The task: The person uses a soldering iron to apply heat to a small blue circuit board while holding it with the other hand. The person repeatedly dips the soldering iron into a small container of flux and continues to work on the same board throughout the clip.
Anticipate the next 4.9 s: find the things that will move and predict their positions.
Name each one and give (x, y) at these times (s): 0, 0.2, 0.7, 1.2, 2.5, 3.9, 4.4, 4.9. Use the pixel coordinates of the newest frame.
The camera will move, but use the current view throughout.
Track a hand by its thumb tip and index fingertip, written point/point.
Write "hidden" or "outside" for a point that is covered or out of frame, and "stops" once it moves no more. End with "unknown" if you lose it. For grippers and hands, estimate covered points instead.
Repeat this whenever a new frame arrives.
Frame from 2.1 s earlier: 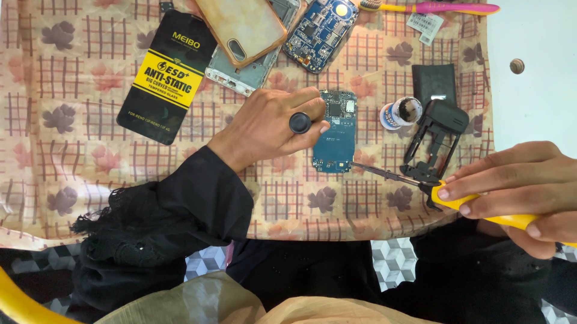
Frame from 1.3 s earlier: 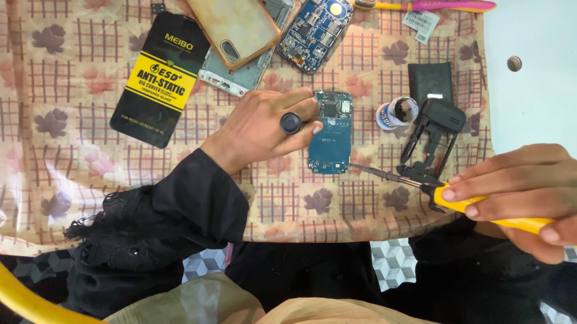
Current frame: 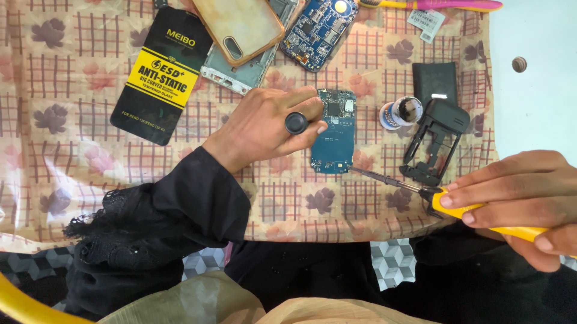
right hand: (489, 230)/(496, 219) (477, 211)/(475, 204) (507, 258)/(497, 224) (532, 268)/(510, 227) (477, 223)/(481, 222) (482, 236)/(491, 234) (477, 232)/(485, 228) (475, 227)/(485, 228)

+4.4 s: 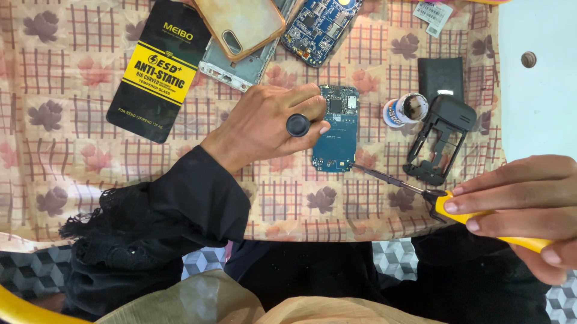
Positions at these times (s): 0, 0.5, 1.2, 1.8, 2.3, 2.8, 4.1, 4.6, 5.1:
right hand: (480, 232)/(489, 228) (478, 227)/(489, 228) (481, 227)/(486, 220) (488, 230)/(490, 222) (473, 234)/(484, 223) (477, 234)/(485, 221) (478, 228)/(477, 224) (479, 234)/(484, 227) (474, 242)/(475, 224)

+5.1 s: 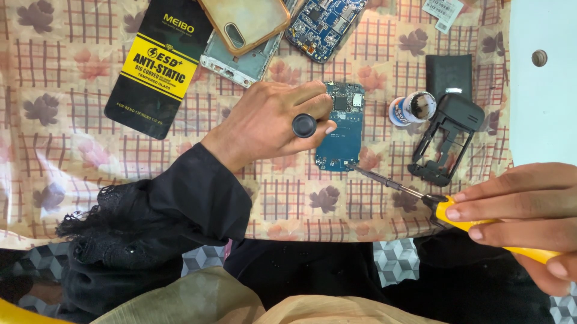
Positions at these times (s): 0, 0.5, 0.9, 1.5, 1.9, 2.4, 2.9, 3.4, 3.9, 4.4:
yellow-handled soldering iron: (452, 213) (450, 210) (452, 214) (458, 215) (457, 222) (453, 225) (453, 225) (454, 222) (524, 171) (524, 164)
right hand: (477, 244)/(479, 226) (483, 229)/(482, 217) (509, 285)/(488, 233) (464, 246)/(475, 225) (476, 253)/(489, 234) (512, 276)/(485, 246) (494, 264)/(489, 243) (493, 258)/(496, 243) (545, 198)/(554, 184) (536, 183)/(548, 173)

